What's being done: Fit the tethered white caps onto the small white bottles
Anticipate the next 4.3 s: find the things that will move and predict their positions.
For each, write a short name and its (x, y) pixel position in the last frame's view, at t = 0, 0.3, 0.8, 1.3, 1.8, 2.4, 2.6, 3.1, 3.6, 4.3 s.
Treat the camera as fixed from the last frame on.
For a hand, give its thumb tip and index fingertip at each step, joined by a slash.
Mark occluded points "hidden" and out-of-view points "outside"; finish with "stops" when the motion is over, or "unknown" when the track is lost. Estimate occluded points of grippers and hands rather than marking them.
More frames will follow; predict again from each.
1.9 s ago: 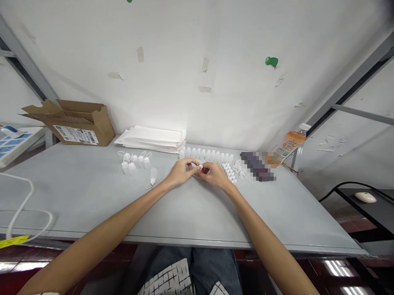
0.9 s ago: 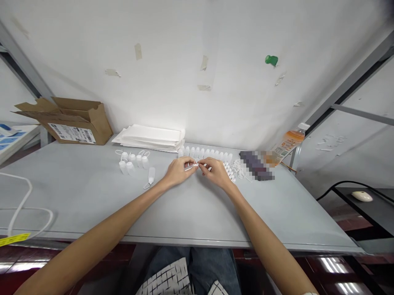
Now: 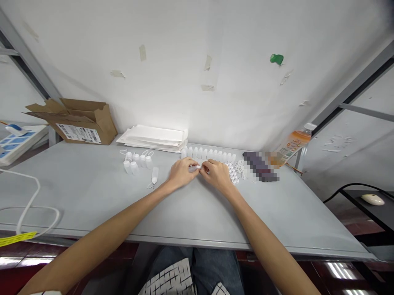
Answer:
left hand: (199, 168)/(200, 167) (198, 168)/(199, 167) (198, 167)/(198, 166) (198, 158)/(198, 162) (194, 163)/(197, 157) (201, 166)/(199, 161) (202, 164)/(200, 161) (203, 164)/(202, 162) (199, 156)/(199, 163) (202, 162)/(201, 161)
right hand: (204, 168)/(203, 171) (204, 168)/(204, 172) (208, 166)/(206, 169) (208, 160)/(206, 164) (201, 161)/(206, 171) (204, 157)/(207, 169) (203, 158)/(207, 170) (202, 159)/(206, 170) (200, 162)/(201, 170) (204, 156)/(206, 169)

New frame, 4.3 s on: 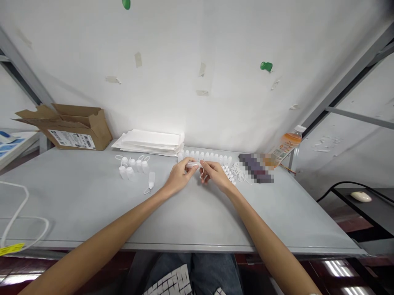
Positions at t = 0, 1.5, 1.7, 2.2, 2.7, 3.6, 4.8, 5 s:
small white cap: (199, 165) (198, 165) (200, 165) (217, 155) (218, 166) (218, 166) hidden hidden
left hand: (198, 166)/(197, 164) (194, 160)/(191, 168) (193, 158)/(187, 172) (194, 158)/(187, 172) (195, 158)/(188, 173) (195, 158)/(189, 174) (196, 163)/(193, 165) (197, 163)/(193, 164)
right hand: (200, 160)/(202, 172) (200, 161)/(202, 170) (198, 164)/(199, 169) (217, 157)/(215, 156) (220, 167)/(220, 167) (221, 166)/(217, 166) (195, 173)/(193, 165) (196, 171)/(195, 167)

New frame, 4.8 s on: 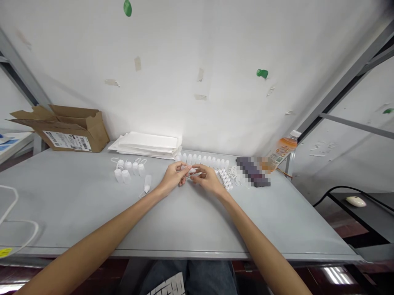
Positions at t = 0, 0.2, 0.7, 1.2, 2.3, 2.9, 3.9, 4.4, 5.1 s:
small white bottle: (190, 170) (190, 170) (189, 169) (192, 167) (189, 166) (190, 168) (194, 171) (183, 161) (177, 161)
white tether loop: (191, 177) (193, 174) (194, 171) (200, 167) (242, 162) (239, 171) hidden hidden hidden
left hand: (193, 166)/(190, 169) (194, 167)/(190, 168) (192, 165)/(187, 168) (194, 164)/(186, 171) (192, 165)/(191, 168) (193, 167)/(193, 169) (198, 175)/(192, 174) (171, 149)/(171, 159) (171, 149)/(171, 159)
right hand: (192, 177)/(190, 168) (193, 175)/(192, 171) (196, 171)/(194, 174) (203, 165)/(201, 170) (245, 158)/(243, 159) (241, 170)/(241, 171) (196, 169)/(200, 169) (187, 160)/(186, 161) (183, 159)/(185, 159)

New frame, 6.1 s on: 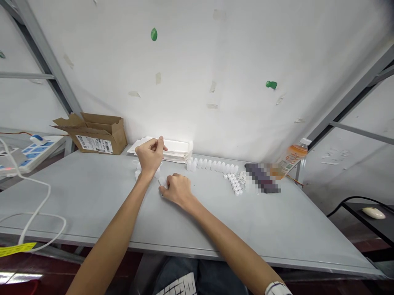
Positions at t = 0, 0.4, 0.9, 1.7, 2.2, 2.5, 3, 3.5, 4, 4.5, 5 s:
small white bottle: (161, 179) (181, 177) (201, 173) (198, 173) (198, 175) (198, 176) (198, 175) (199, 175) (195, 169) (199, 173) (200, 174)
small white cap: (164, 185) (187, 180) (207, 173) (202, 172) (202, 174) (202, 175) (202, 174) (204, 173) (200, 167) (205, 172) (206, 172)
white tether loop: hidden hidden hidden hidden hidden hidden hidden hidden (205, 171) (205, 179) (206, 178)
left hand: (162, 138)/(166, 151) (187, 155)/(187, 161) (200, 176)/(203, 173) (200, 174)/(200, 173) (201, 176)/(200, 177) (200, 177)/(200, 178) (200, 176)/(199, 177) (201, 176)/(201, 176) (199, 169)/(199, 167) (203, 176)/(203, 171) (205, 174)/(205, 176)
right hand: (161, 187)/(168, 187) (184, 182)/(186, 182) (207, 169)/(205, 173) (208, 172)/(203, 173) (206, 176)/(203, 177) (206, 177)/(203, 178) (206, 176)/(203, 179) (209, 176)/(206, 180) (207, 175)/(204, 172) (205, 169)/(205, 177) (205, 173)/(204, 174)

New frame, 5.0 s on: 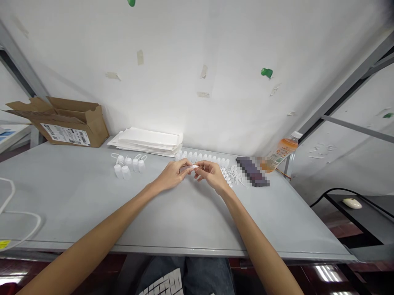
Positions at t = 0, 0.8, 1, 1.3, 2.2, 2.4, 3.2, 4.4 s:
small white bottle: (188, 168) (190, 167) (189, 167) (191, 168) (186, 159) (187, 159) (191, 165) (193, 167)
small white cap: (195, 166) (195, 166) (196, 166) (197, 167) (216, 172) (215, 173) hidden hidden
white tether loop: (195, 172) (197, 171) (196, 174) (196, 174) (191, 164) (192, 164) (196, 170) (198, 168)
left hand: (194, 168)/(194, 170) (191, 161)/(190, 166) (193, 169)/(191, 166) (192, 164)/(184, 174) (187, 152)/(178, 167) (187, 152)/(178, 167) (191, 158)/(178, 171) (199, 163)/(194, 173)
right hand: (194, 167)/(193, 168) (195, 167)/(194, 166) (196, 164)/(196, 168) (195, 168)/(195, 166) (218, 173)/(217, 173) (218, 175)/(216, 175) (207, 162)/(205, 164) (202, 165)/(198, 170)

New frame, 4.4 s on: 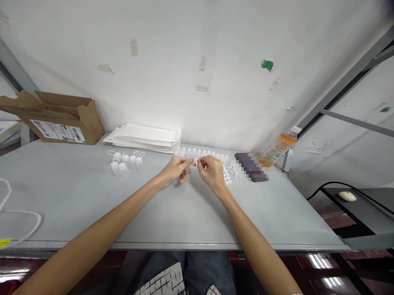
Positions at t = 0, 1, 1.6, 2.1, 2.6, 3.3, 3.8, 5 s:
small white bottle: (192, 163) (189, 166) (190, 168) (190, 168) (190, 168) (190, 165) (191, 164) (184, 157)
white tether loop: (197, 164) hidden (242, 170) (242, 172) (243, 171) hidden hidden hidden
left hand: (198, 159)/(193, 169) (195, 165)/(192, 172) (195, 167)/(192, 174) (196, 167)/(193, 174) (196, 167)/(192, 174) (196, 166)/(193, 170) (195, 169)/(190, 164) (170, 147)/(167, 152)

